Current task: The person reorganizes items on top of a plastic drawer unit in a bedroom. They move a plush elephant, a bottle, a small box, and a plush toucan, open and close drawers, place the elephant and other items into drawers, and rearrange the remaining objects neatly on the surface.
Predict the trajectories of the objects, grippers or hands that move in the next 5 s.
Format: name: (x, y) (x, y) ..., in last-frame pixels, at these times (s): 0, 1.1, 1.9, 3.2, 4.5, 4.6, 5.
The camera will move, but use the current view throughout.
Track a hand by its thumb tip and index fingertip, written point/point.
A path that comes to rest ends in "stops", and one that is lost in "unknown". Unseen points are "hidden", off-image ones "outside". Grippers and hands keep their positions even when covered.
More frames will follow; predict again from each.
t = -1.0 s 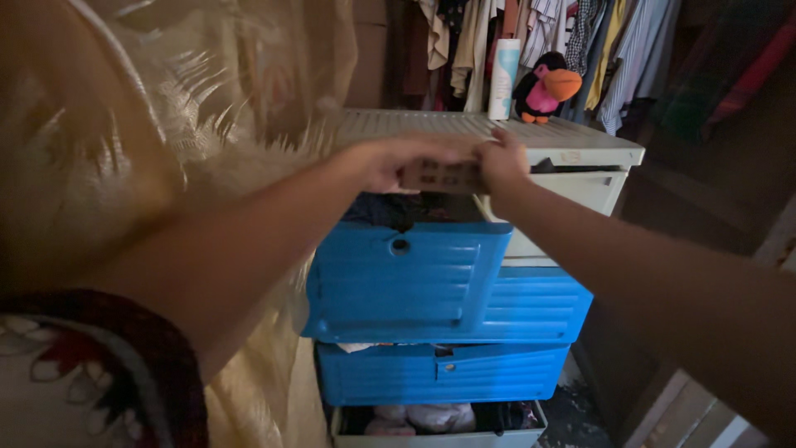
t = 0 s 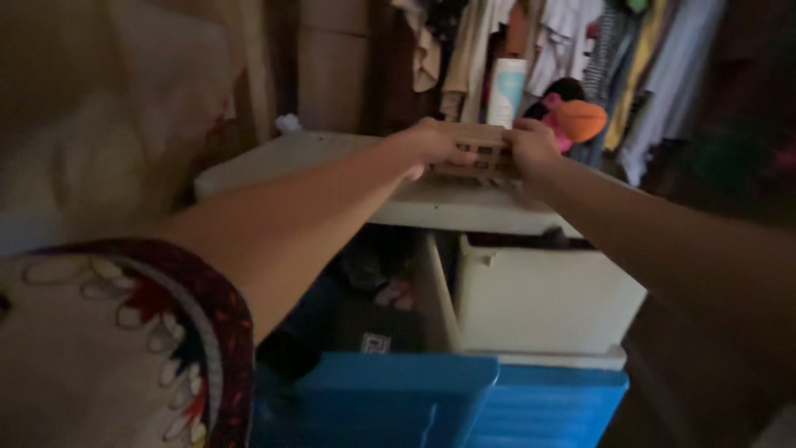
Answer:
small brown cardboard box: (474, 151) (443, 146) (434, 144) stops
black box: (378, 331) hidden hidden (387, 286) stops
left hand: (472, 157)/(463, 143) (435, 155)/(422, 150) (379, 134)/(356, 107) (385, 315)/(400, 277) (381, 335)/(411, 258) (382, 338)/(412, 258) (380, 332)/(416, 254)
right hand: (505, 132)/(510, 120) (443, 156)/(456, 143) (385, 153)/(408, 106) (386, 337)/(369, 308) (390, 324)/(398, 295) (389, 326)/(401, 295) (383, 327)/(394, 280)

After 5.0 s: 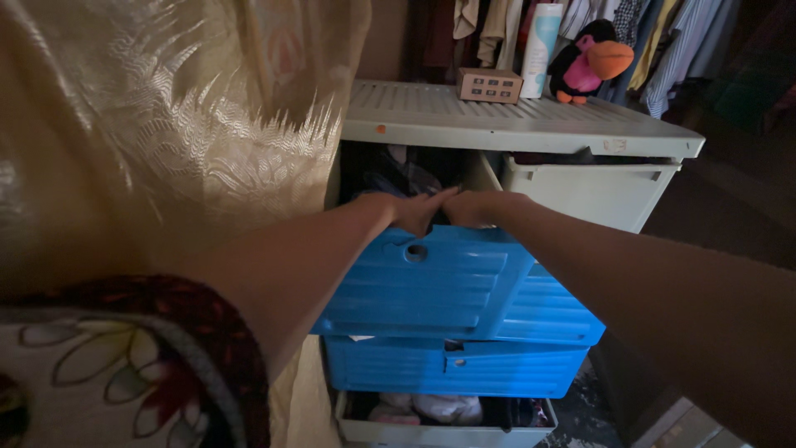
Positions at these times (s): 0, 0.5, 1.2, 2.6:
black box: (440, 215) (446, 185) (493, 105) (489, 61)
left hand: (434, 247)/(460, 185) (421, 211)/(439, 123) (489, 106)/(470, 81) (490, 63)/(475, 52)
right hand: (439, 240)/(443, 206) (432, 184)/(456, 135) (520, 77)/(515, 74) (514, 17)/(494, 42)

